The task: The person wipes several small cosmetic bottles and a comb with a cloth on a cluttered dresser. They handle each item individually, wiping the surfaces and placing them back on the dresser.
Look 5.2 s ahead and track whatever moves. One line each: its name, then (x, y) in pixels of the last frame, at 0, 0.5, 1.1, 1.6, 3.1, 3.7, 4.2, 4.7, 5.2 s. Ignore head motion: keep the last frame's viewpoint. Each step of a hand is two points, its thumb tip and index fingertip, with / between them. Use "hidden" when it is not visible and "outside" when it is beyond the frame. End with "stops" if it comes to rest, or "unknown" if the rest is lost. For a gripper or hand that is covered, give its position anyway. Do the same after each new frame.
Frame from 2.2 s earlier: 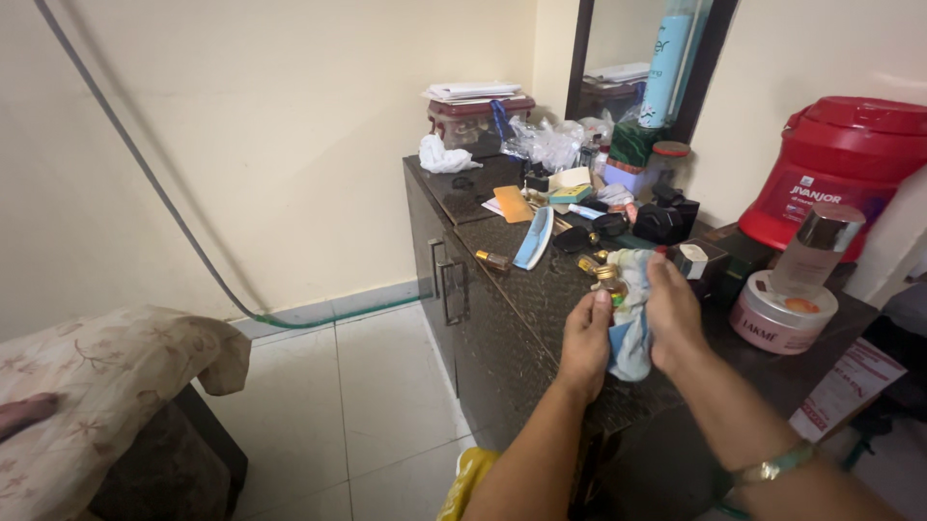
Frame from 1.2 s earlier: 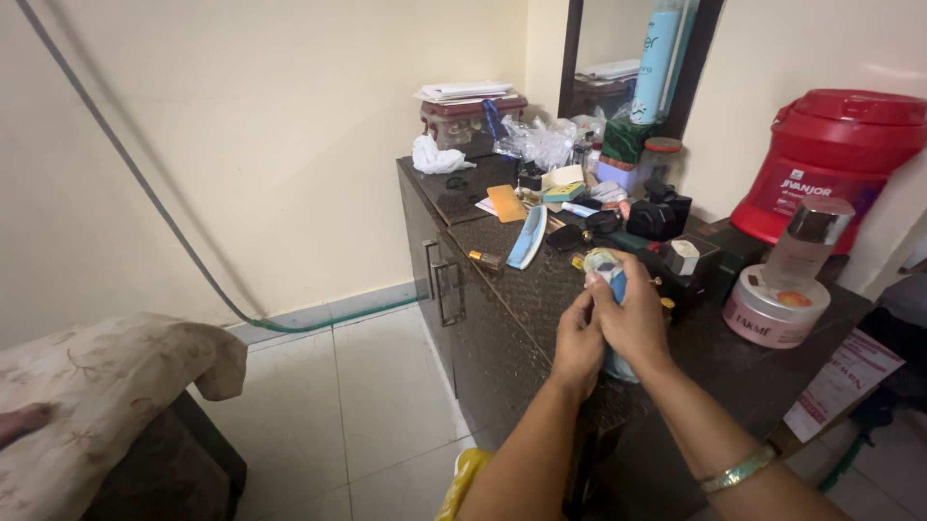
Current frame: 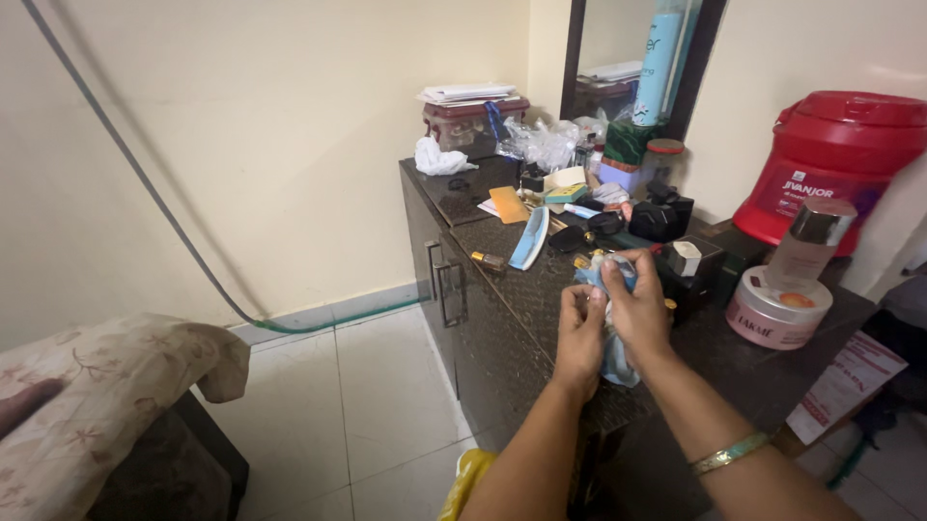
blue and white cloth: (613, 326) (603, 318) (616, 332) (613, 330) (627, 358) (617, 365) (615, 326) stops
left hand: (594, 292)/(602, 294) (576, 291)/(600, 293) (581, 291)/(605, 290) (592, 291)/(603, 300) (608, 299)/(595, 284) (596, 298)/(581, 287) (598, 297)/(583, 287) (578, 287)/(563, 283) (592, 294)/(580, 277)
right hand: (607, 264)/(610, 267) (617, 269)/(607, 269) (597, 264)/(585, 265) (609, 276)/(608, 259) (623, 273)/(620, 312) (605, 272)/(606, 295) (609, 273)/(596, 290) (624, 280)/(601, 261) (620, 281)/(595, 298)

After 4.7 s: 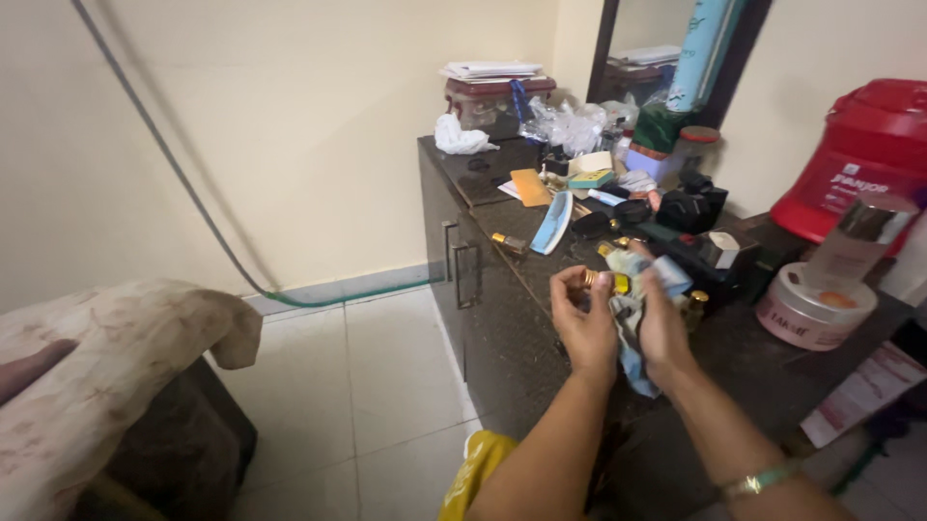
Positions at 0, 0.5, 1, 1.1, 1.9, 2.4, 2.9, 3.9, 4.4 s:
blue and white cloth: (633, 318) (638, 322) (643, 343) (640, 344) (648, 294) (658, 287) (636, 316) (648, 261) (647, 269)
small gold-capped perfume bottle with yellow-green label: (610, 282) (610, 277) (617, 274) (611, 267) (622, 265) (630, 271) (604, 268) (620, 273) (616, 277)
left hand: (605, 274)/(588, 269) (619, 281)/(607, 264) (627, 282)/(612, 261) (622, 278)/(609, 256) (620, 275)/(606, 254) (633, 279)/(621, 267) (605, 271)/(610, 272) (626, 284)/(620, 271) (626, 285)/(611, 275)
right hand: (653, 269)/(629, 248) (647, 270)/(617, 286) (644, 260)/(622, 296) (634, 261)/(623, 304) (635, 245)/(637, 255) (651, 235)/(660, 254) (620, 267)/(625, 242) (644, 235)/(616, 247) (643, 249)/(619, 268)

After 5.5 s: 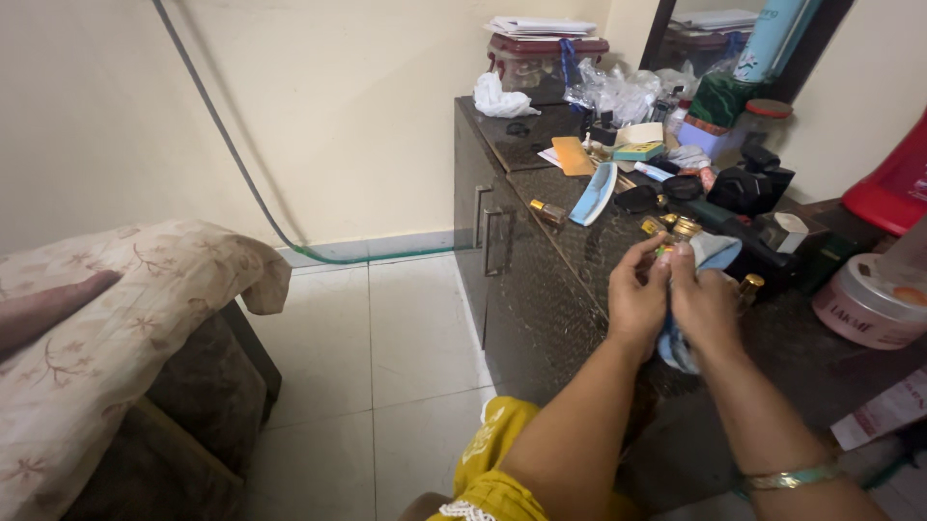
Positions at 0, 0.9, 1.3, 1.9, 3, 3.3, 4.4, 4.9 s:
blue and white cloth: (695, 289) (766, 289) (788, 244) (722, 240) (718, 209) (739, 202) (677, 228) (736, 205)
small gold-capped perfume bottle with yellow-green label: (672, 243) (693, 248) (714, 222) (660, 215) (649, 208) stops
left hand: (673, 259)/(670, 236) (683, 261)/(676, 236) (654, 255)/(638, 233) (642, 256)/(635, 235) (646, 259)/(643, 240) stops
right hand: (677, 246)/(683, 282) (711, 238)/(719, 242) (725, 219)/(758, 223) (664, 212)/(697, 169) (683, 200)/(698, 179) (706, 201)/(720, 184) (666, 254)/(699, 233) (671, 187)/(710, 164)

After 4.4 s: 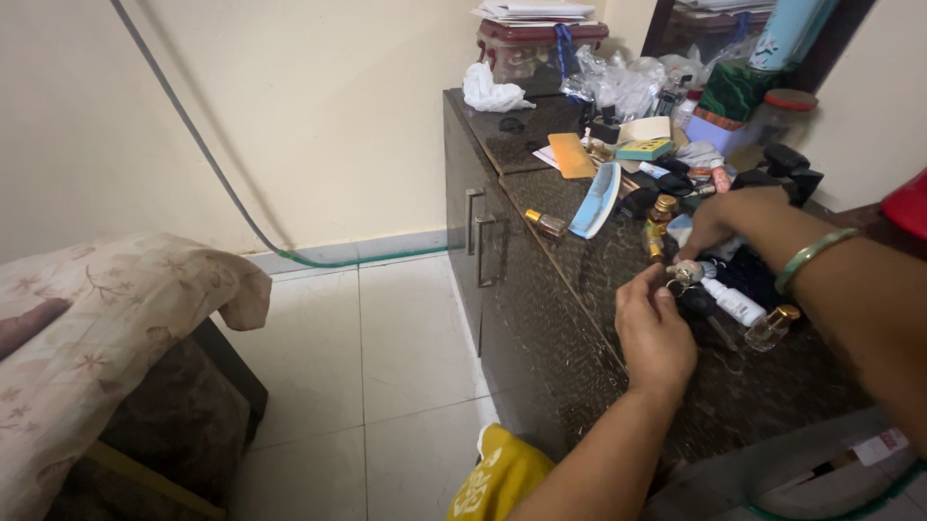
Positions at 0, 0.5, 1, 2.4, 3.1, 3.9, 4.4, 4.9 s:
blue and white cloth: (692, 236) (765, 215) (723, 352) (708, 274) (706, 338) (705, 327) stops
left hand: (662, 289)/(658, 267) (664, 286)/(656, 264) (651, 276)/(657, 259) (665, 283)/(664, 263) (671, 280)/(674, 263) (676, 282)/(681, 270) (688, 292)/(693, 276) (687, 288)/(694, 273)
right hand: (681, 266)/(717, 240) (689, 196)/(734, 167) (679, 301)/(684, 251) (695, 310)/(677, 274) (734, 283)/(726, 256) (719, 311)/(712, 280) (722, 296)/(710, 270) (725, 290)/(714, 266)

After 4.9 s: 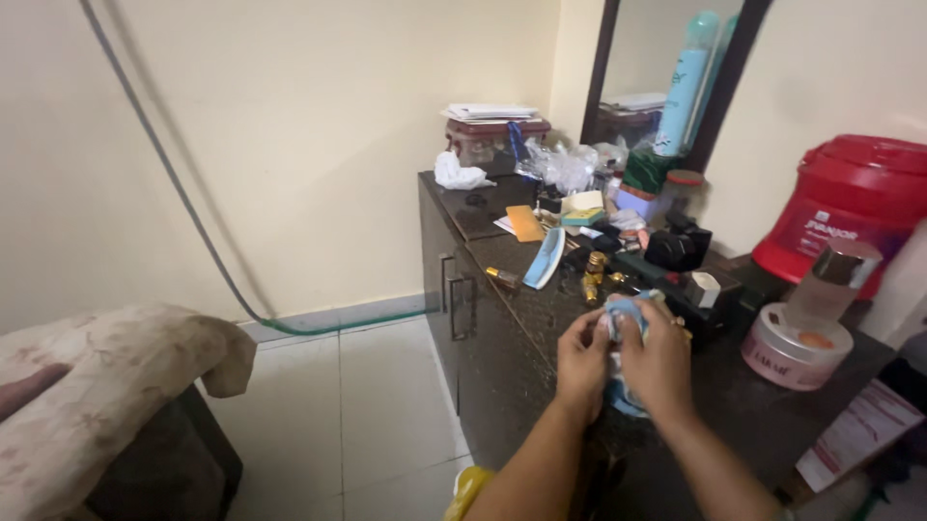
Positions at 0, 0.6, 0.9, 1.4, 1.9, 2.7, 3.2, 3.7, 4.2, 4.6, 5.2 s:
blue and white cloth: (620, 347) (633, 365) (622, 348) (622, 356) (622, 355) (624, 359) (617, 357) (618, 359) (628, 371) (641, 367) (640, 369)
small dark green container: hidden (620, 329) hidden hidden hidden (600, 315) hidden hidden hidden (628, 323) (625, 321)
left hand: (607, 321)/(614, 310) (615, 325)/(617, 312) (616, 325)/(618, 312) (619, 325)/(620, 311) (616, 324)/(616, 311) (592, 314)/(604, 308) (604, 314)/(602, 305) (614, 332)/(610, 309) (615, 330)/(608, 308) (631, 340)/(620, 308) (621, 333)/(617, 310)
right hand: (628, 317)/(620, 301) (636, 313)/(640, 306) (627, 315)/(624, 300) (631, 320)/(627, 305) (623, 324)/(621, 309) (620, 298)/(619, 297) (620, 314)/(622, 300) (610, 325)/(607, 309) (614, 313)/(623, 299) (625, 304)/(627, 297) (635, 296)/(623, 301)

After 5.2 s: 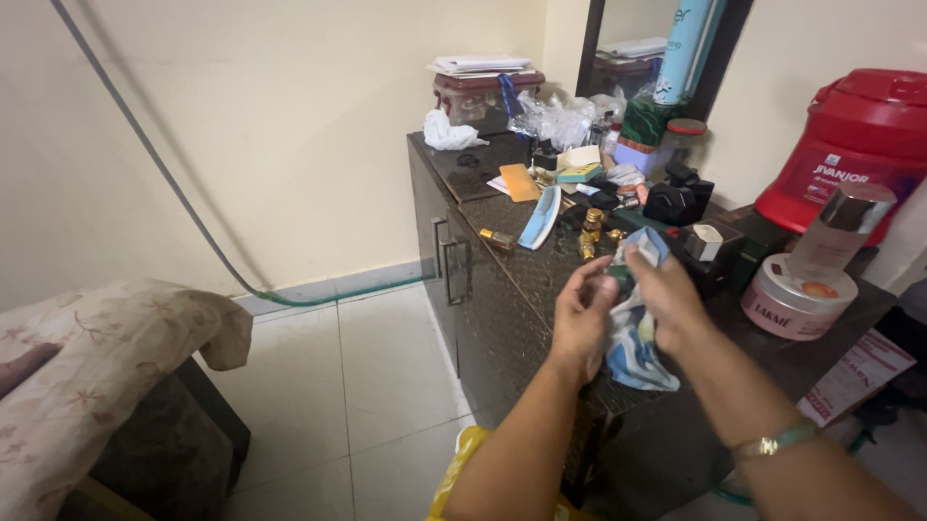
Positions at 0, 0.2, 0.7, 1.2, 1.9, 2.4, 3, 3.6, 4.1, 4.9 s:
blue and white cloth: (634, 321) (621, 312) (628, 321) (615, 320) (623, 320) (620, 322) (612, 316) (613, 321) (614, 322) (624, 326)
small dark green container: (618, 274) (618, 272) (615, 270) (613, 271) (609, 273) (611, 270) (601, 266) (592, 262) (592, 263) (603, 268)
left hand: (615, 286)/(610, 263) (589, 268)/(603, 266) (604, 271)/(611, 273) (596, 268)/(603, 272) (613, 282)/(610, 267) (619, 279)/(608, 262) (584, 271)/(586, 263) (589, 269)/(591, 263) (589, 268)/(591, 262) (606, 276)/(606, 263)
right hand: (629, 248)/(617, 254) (602, 268)/(601, 260) (634, 243)/(615, 266) (610, 258)/(617, 255) (623, 247)/(624, 256) (635, 253)/(615, 255) (611, 271)/(613, 287) (613, 286)/(626, 274) (616, 282)/(632, 275) (632, 269)/(649, 256)

